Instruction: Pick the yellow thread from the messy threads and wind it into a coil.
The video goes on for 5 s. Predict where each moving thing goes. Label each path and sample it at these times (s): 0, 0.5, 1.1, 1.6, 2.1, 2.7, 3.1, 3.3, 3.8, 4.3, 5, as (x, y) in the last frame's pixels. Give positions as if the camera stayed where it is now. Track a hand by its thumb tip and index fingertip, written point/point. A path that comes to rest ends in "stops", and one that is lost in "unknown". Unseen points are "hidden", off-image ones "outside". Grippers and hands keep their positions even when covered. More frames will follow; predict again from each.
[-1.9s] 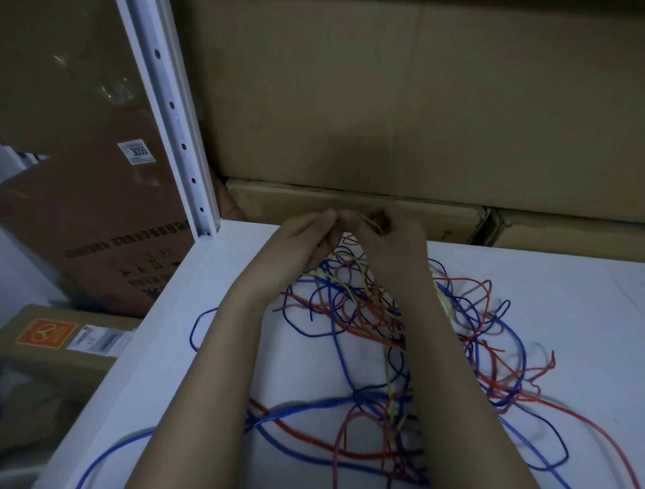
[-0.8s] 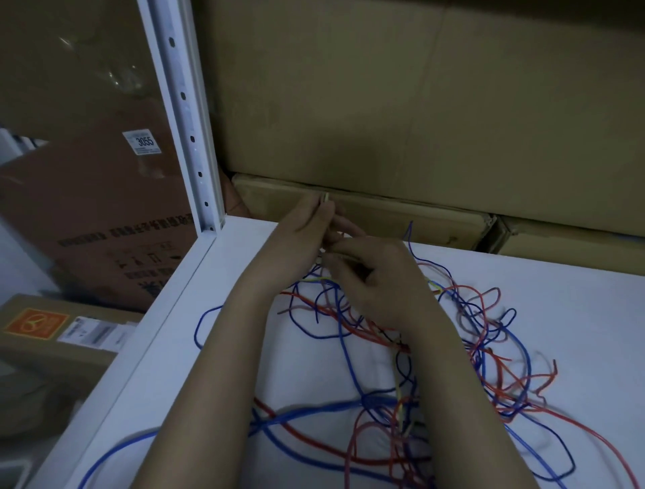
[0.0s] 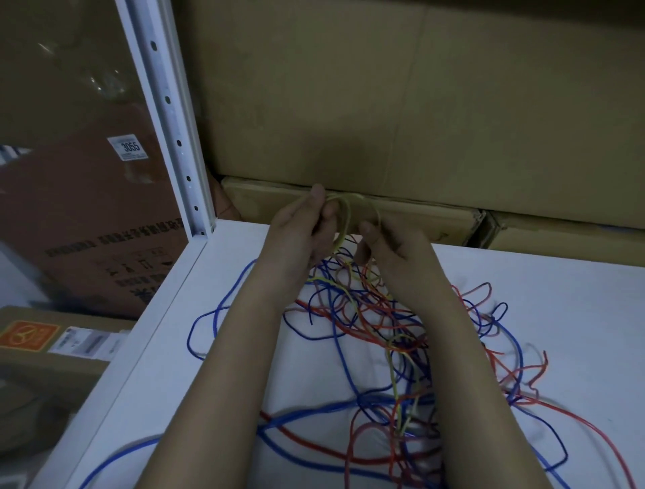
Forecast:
yellow thread: (341, 220) (334, 209) (318, 245) (335, 247) (329, 234) (326, 214) (320, 199) (316, 205) (336, 234) (278, 213) (306, 236)
left hand: (318, 185)/(328, 220) (313, 186)/(330, 205) (309, 193)/(329, 180) (332, 216)/(335, 239) (345, 228)/(317, 247) (299, 205)/(297, 228) (288, 188)/(298, 216) (283, 187)/(288, 216) (323, 193)/(320, 233) (272, 191)/(284, 201) (343, 244)/(308, 253)
right hand: (363, 222)/(352, 236) (364, 231)/(363, 232) (316, 289)/(322, 250) (336, 259)/(360, 254) (357, 242)/(365, 245) (376, 223)/(383, 233) (379, 247)/(361, 236) (397, 248)/(373, 263) (344, 212)/(336, 231) (321, 247)/(319, 253) (331, 251)/(340, 248)

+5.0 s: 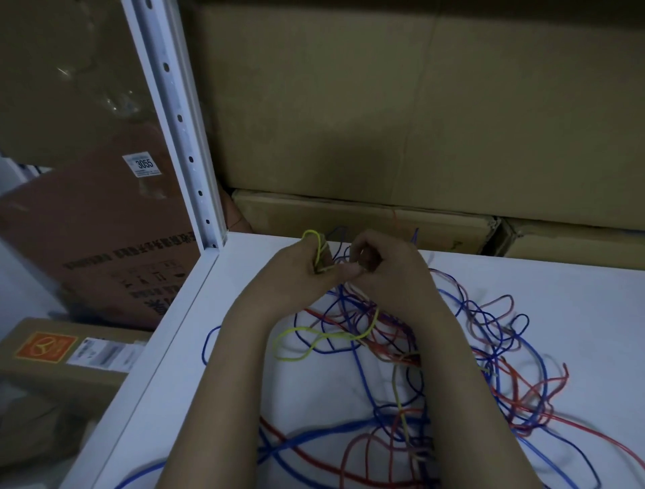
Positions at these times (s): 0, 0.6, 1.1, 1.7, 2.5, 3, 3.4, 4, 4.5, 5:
yellow thread: (317, 250) (293, 223) (300, 226) (302, 225) (329, 253) (315, 224) (324, 217) (302, 207) (305, 225) (333, 242)
left hand: (355, 259)/(319, 267) (302, 214)/(282, 247) (295, 215)/(296, 250) (284, 191)/(299, 207) (358, 254)/(342, 276) (314, 214)/(321, 251) (313, 207)/(323, 244) (297, 193)/(309, 200) (324, 234)/(319, 248) (326, 208)/(325, 254)
right hand: (343, 265)/(352, 262) (347, 274)/(354, 279) (394, 222)/(389, 214) (336, 262)/(319, 249) (350, 255)/(363, 255) (350, 274)/(353, 269) (352, 300)/(359, 291) (339, 261)/(326, 277) (367, 265)/(353, 263) (338, 215)/(333, 233)

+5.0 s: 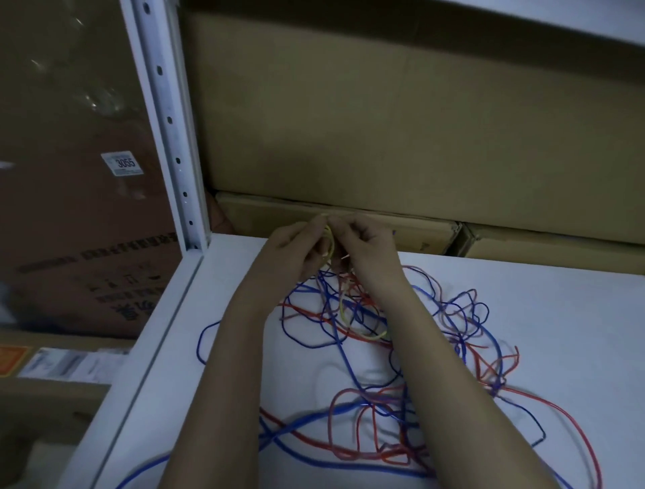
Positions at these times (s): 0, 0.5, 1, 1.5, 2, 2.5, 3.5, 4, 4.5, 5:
yellow thread: (328, 242) (302, 224) (261, 220) (316, 255) (320, 268) (314, 262) (303, 244) (269, 216) (302, 242) (307, 242)
left hand: (322, 212)/(322, 253) (279, 193)/(306, 218) (289, 223)/(283, 233) (342, 247)/(337, 281) (329, 240)/(322, 278) (326, 239)/(314, 274) (290, 203)/(300, 242) (274, 213)/(291, 224) (298, 203)/(314, 239) (300, 208)/(320, 236)
right hand: (330, 218)/(326, 235) (323, 235)/(312, 230) (300, 293)/(299, 301) (339, 246)/(348, 254) (341, 248)/(339, 253) (342, 244)/(335, 262) (352, 233)/(339, 236) (306, 268)/(299, 276) (321, 224)/(311, 220) (315, 226)/(299, 215)

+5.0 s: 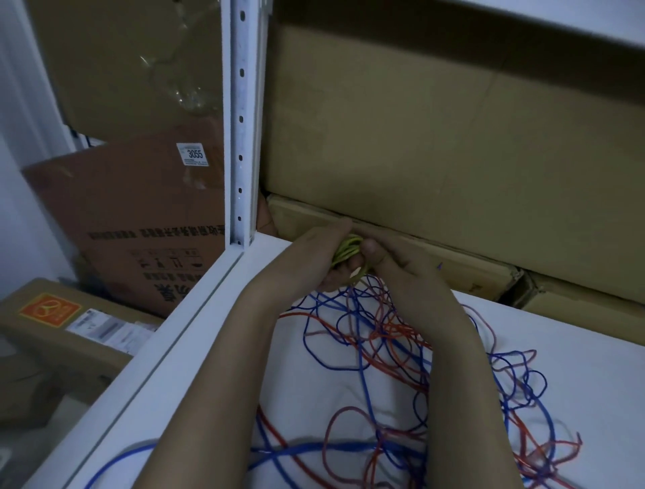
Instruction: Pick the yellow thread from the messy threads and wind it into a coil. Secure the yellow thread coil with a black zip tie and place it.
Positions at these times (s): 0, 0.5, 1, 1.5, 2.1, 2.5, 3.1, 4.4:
yellow thread: (348, 254) (470, 293) outside outside outside outside outside outside
left hand: (347, 219)/(363, 251) (490, 239)/(492, 243) outside unknown
right hand: (360, 239)/(345, 223) (501, 265)/(473, 269) outside unknown

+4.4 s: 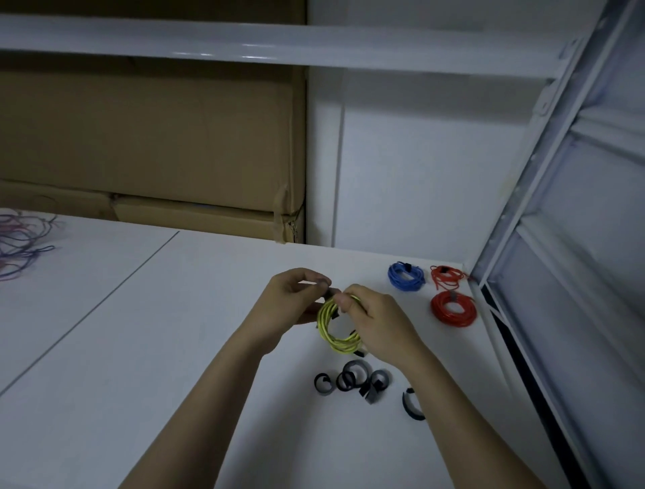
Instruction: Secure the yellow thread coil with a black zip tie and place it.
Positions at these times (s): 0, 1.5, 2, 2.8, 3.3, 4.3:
yellow thread: (341, 324) (350, 306) (355, 320) (352, 325) (348, 322) (344, 332)
black strap tie: (331, 293) (354, 277) (359, 294) (353, 298) (350, 292) (348, 314)
left hand: (324, 283)/(329, 285) (349, 287)/(362, 272) (347, 304)/(363, 288) (350, 303)/(344, 307) (348, 299)/(353, 286) (346, 302)/(345, 311)
right hand: (337, 293)/(342, 313) (347, 286)/(345, 265) (352, 301)/(355, 288) (360, 300)/(350, 294) (355, 289)/(345, 287) (359, 306)/(348, 306)

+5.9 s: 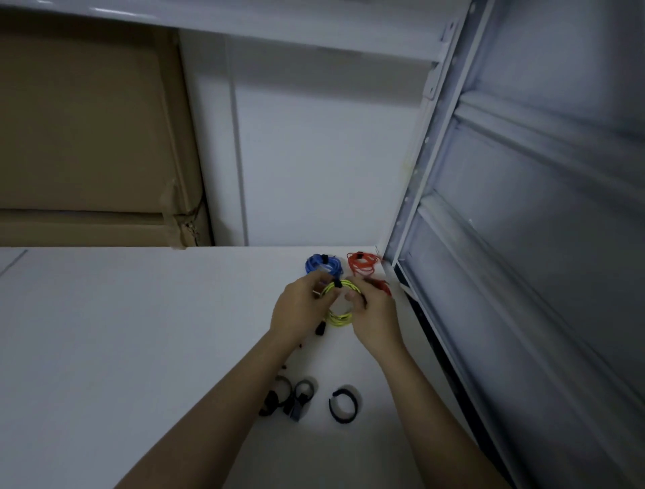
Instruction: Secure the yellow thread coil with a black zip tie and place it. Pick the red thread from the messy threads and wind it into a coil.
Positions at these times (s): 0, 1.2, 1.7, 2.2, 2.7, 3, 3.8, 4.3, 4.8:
black strap tie: (338, 283) (320, 292) hidden hidden hidden hidden hidden hidden hidden
left hand: (338, 287)/(336, 282) (95, 290)/(85, 271) outside unknown
right hand: (354, 291)/(342, 280) (216, 271)/(214, 252) outside outside outside outside outside outside outside

